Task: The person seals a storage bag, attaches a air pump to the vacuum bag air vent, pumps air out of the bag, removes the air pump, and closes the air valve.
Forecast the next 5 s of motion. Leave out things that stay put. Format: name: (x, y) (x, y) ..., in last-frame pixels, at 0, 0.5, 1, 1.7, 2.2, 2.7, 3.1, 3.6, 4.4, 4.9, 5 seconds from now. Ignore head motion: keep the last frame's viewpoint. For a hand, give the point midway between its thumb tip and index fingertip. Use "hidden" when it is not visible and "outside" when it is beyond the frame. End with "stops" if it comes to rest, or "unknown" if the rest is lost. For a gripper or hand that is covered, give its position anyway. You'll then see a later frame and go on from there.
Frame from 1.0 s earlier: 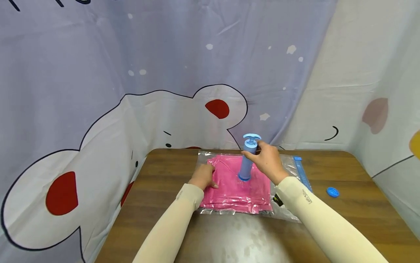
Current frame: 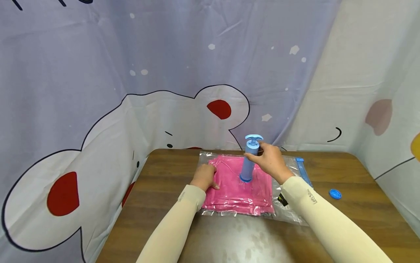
left hand: (215, 181) (215, 180) (216, 180) (243, 162) (249, 163) (249, 164) (247, 169) stops

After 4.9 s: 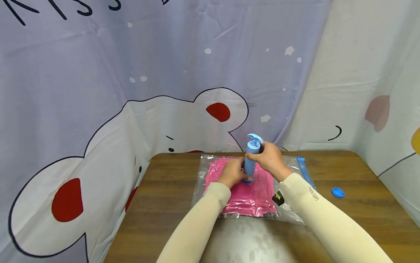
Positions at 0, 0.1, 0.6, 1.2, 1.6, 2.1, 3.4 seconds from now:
light blue hand air pump: (251, 161) (250, 161) (251, 161) (251, 160) (251, 161) (251, 160) (261, 146)
left hand: (248, 169) (248, 170) (247, 172) (248, 169) (248, 170) (248, 169) (223, 175)
right hand: (247, 152) (247, 152) (247, 147) (248, 152) (248, 152) (249, 155) (263, 139)

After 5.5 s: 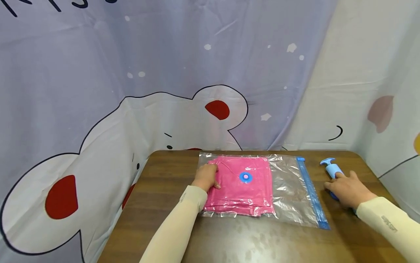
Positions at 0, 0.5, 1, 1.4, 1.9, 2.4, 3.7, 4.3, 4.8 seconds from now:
round blue valve cap: (335, 195) (310, 185) (252, 176) (246, 177) stops
right hand: (327, 191) (303, 186) (249, 175) (240, 176) stops

